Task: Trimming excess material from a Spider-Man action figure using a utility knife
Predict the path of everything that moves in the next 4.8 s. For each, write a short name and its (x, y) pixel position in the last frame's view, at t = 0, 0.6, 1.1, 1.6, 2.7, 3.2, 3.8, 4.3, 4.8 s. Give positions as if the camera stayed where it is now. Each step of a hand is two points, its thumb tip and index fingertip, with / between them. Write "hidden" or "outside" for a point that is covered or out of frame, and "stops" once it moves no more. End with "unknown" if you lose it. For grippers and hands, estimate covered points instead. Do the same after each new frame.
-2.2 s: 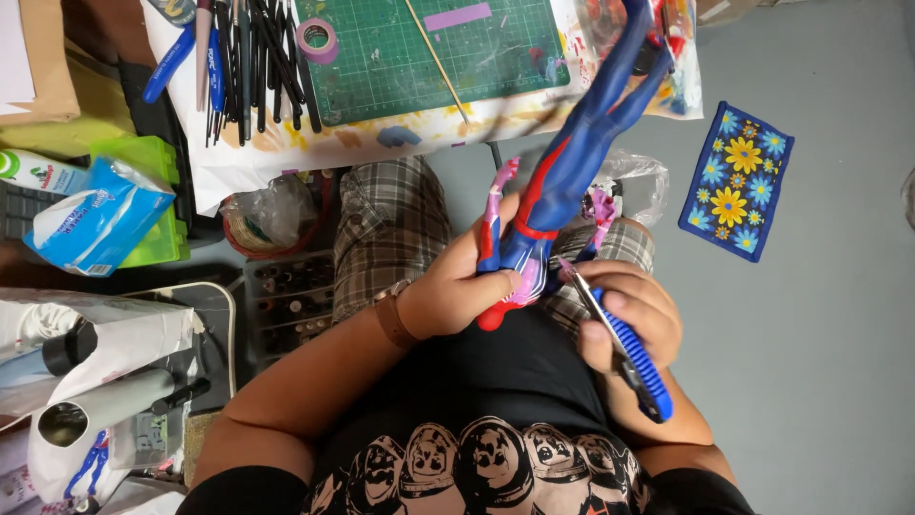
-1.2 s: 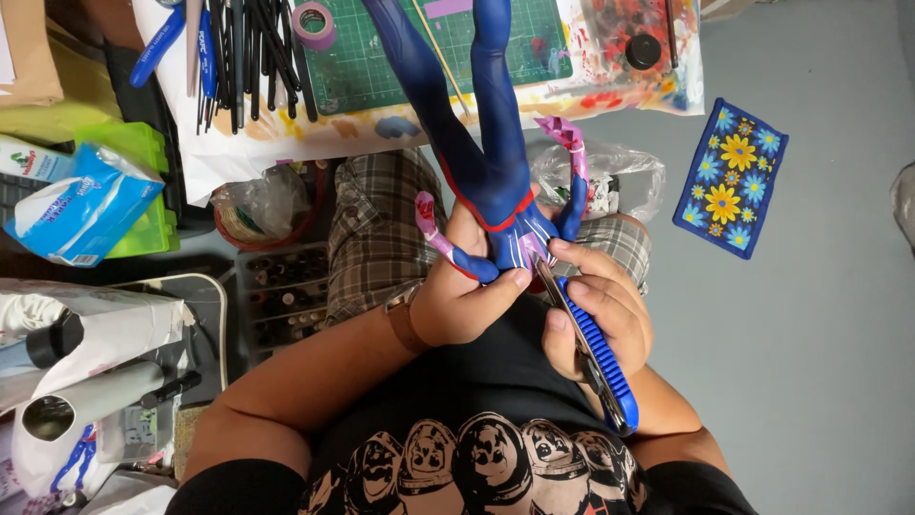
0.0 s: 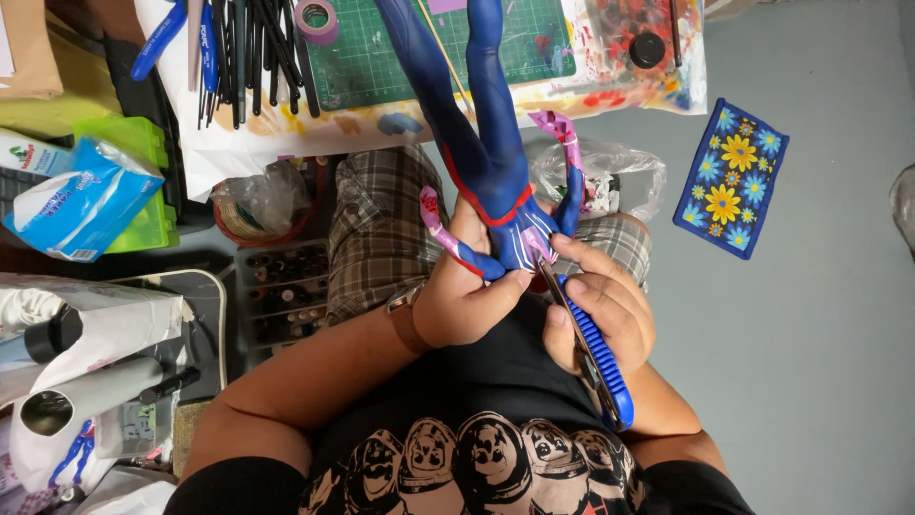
blue utility knife: (589, 348) (595, 344) (595, 350) (593, 350) (595, 353) (612, 356) stops
right hand: (555, 312)/(572, 286) (560, 310)/(575, 283) (560, 318)/(577, 291) (561, 320)/(575, 296) (564, 323)/(575, 301) (573, 329)/(588, 305) (562, 326)/(576, 302) stops

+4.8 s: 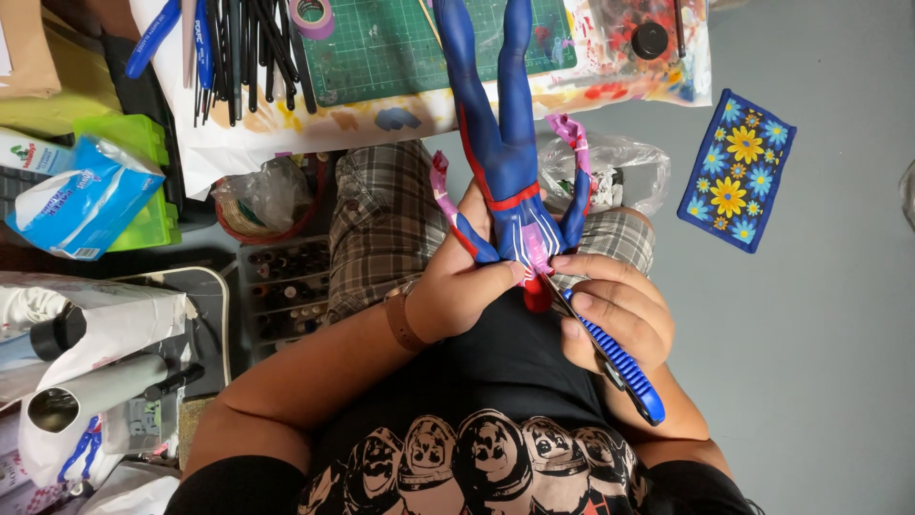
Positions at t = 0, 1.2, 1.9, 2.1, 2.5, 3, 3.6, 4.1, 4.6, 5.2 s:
Spider-Man action figure: (506, 167) (510, 173) (517, 179) (509, 178) (494, 191) (493, 193) (496, 195) (495, 191) (517, 192) (517, 191)
blue utility knife: (610, 353) (643, 338) (653, 307) (635, 325) (604, 344) (590, 340) (585, 343) (588, 342) (573, 348) (657, 341)
left hand: (519, 261)/(506, 156) (522, 268)/(517, 158) (524, 279)/(529, 172) (525, 278)/(522, 168) (525, 280)/(521, 184) (541, 266)/(538, 196) (540, 267)/(539, 205) (539, 268)/(539, 201) (542, 275)/(545, 197) (526, 279)/(542, 201)
right hand: (561, 318)/(570, 299) (604, 316)/(618, 284) (609, 291)/(620, 263) (598, 297)/(615, 272) (568, 316)/(586, 293) (550, 307)/(570, 284) (548, 309)/(562, 286) (550, 312)/(569, 288) (543, 323)/(568, 310) (606, 330)/(628, 294)

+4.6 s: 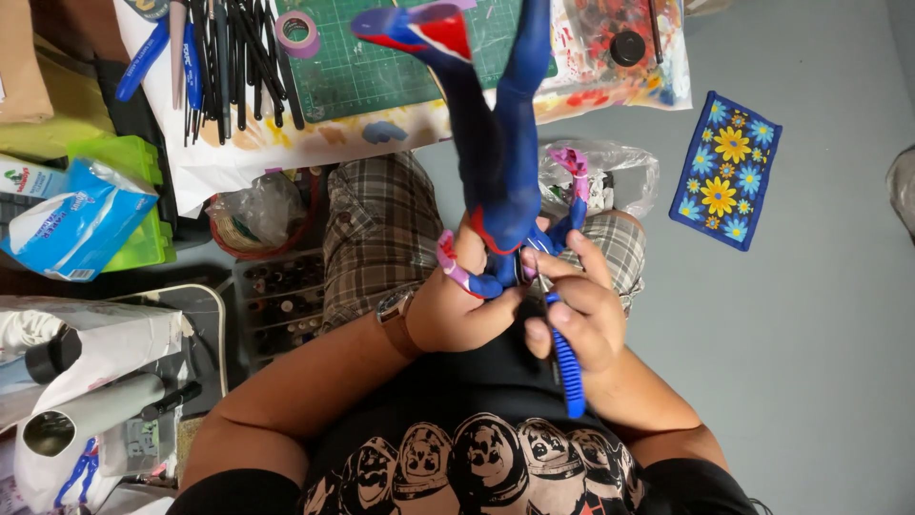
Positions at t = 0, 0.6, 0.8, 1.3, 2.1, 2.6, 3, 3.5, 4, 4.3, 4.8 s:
Spider-Man action figure: (502, 199) (502, 198) (517, 202) (561, 210) (559, 213) (561, 213) (563, 213) (563, 213) (565, 213) (567, 213) (535, 199)
blue utility knife: (562, 351) (644, 340) (649, 349) (670, 350) (649, 339) (648, 338) (650, 337) (647, 336) (649, 337) (650, 338) (622, 365)
left hand: (530, 279)/(529, 203) (514, 284)/(527, 207) (518, 305)/(519, 196) (537, 305)/(550, 197) (540, 304)/(547, 200) (536, 304)/(545, 201) (533, 303)/(543, 202) (535, 295)/(553, 194) (536, 305)/(555, 204) (536, 303)/(556, 199) (540, 294)/(531, 180)
right hand: (533, 327)/(555, 313) (595, 331)/(615, 295) (591, 333)/(603, 310) (594, 332)/(597, 313) (581, 321)/(577, 301) (581, 319)/(577, 298) (580, 316)/(578, 296) (580, 317)/(577, 297) (582, 318)/(575, 299) (580, 318)/(574, 299) (578, 341)/(590, 315)

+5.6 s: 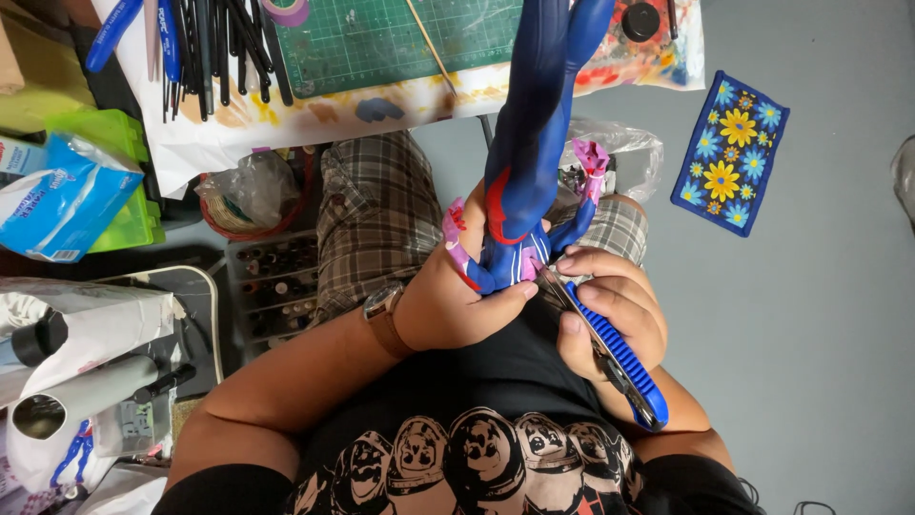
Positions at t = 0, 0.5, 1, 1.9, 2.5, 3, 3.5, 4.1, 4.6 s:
Spider-Man action figure: (523, 183) (520, 184) (522, 183) (527, 183) (553, 190) (555, 190) stops
blue utility knife: (610, 351) (625, 335) (630, 294) (646, 327) (645, 329) (644, 325) (652, 327) stops
left hand: (528, 280)/(521, 174) (526, 279)/(519, 166) (530, 288)/(527, 188) (529, 283)/(525, 172) (527, 290)/(548, 187) (530, 288)/(548, 189) (540, 287)/(548, 191) (537, 285)/(551, 198) (535, 289)/(547, 199)
right hand: (571, 317)/(586, 294) (578, 305)/(589, 279) (599, 285)/(598, 259) (602, 331)/(608, 296) (587, 311)/(591, 289) (583, 308)/(587, 286) stops

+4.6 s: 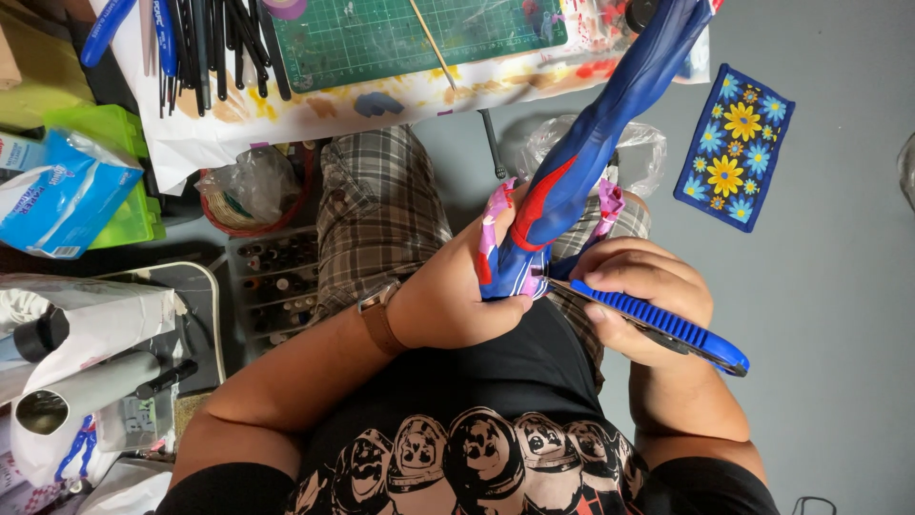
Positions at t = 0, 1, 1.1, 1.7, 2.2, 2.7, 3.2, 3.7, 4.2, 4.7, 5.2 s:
blue utility knife: (653, 323) (656, 324) (653, 324) (657, 319) (654, 316) (657, 316) (659, 301) stops

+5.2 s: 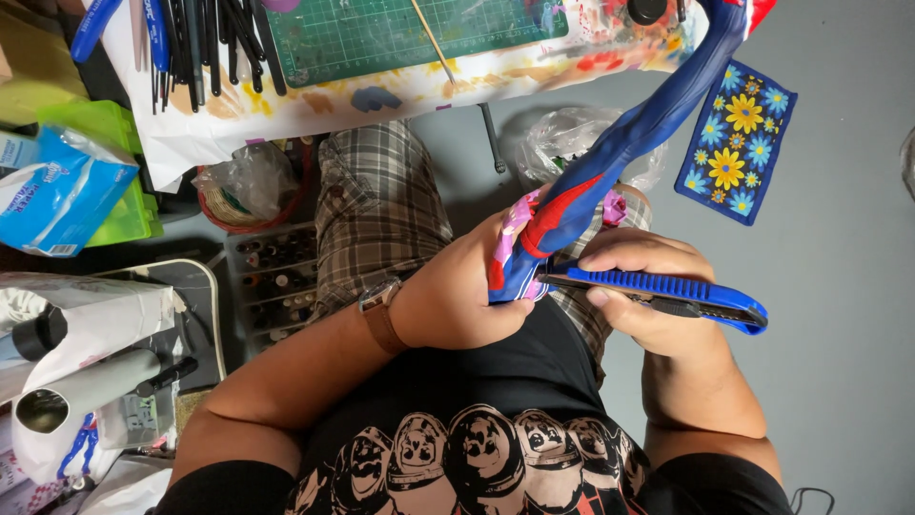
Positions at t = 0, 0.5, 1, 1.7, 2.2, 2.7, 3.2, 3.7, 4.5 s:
Spider-Man action figure: (579, 193) (575, 192) (576, 192) (577, 192) (578, 192) (575, 193) (576, 193) (576, 194) (488, 178)
blue utility knife: (662, 293) (665, 290) (662, 292) (662, 293) (661, 291) (665, 290) (661, 295) (660, 294) (636, 353)
left hand: (541, 293)/(554, 187) (536, 291)/(550, 190) (536, 289)/(551, 190) (536, 289)/(548, 189) (540, 289)/(553, 187) (535, 290)/(549, 192) (535, 290)/(549, 192) (534, 290)/(550, 192) (535, 264)/(524, 192)
right hand: (584, 285)/(591, 268) (589, 283)/(595, 266) (588, 282)/(592, 264) (587, 283)/(595, 265) (586, 284)/(594, 265) (590, 282)/(598, 267) (586, 284)/(597, 267) (585, 282)/(592, 265) (595, 323)/(612, 290)

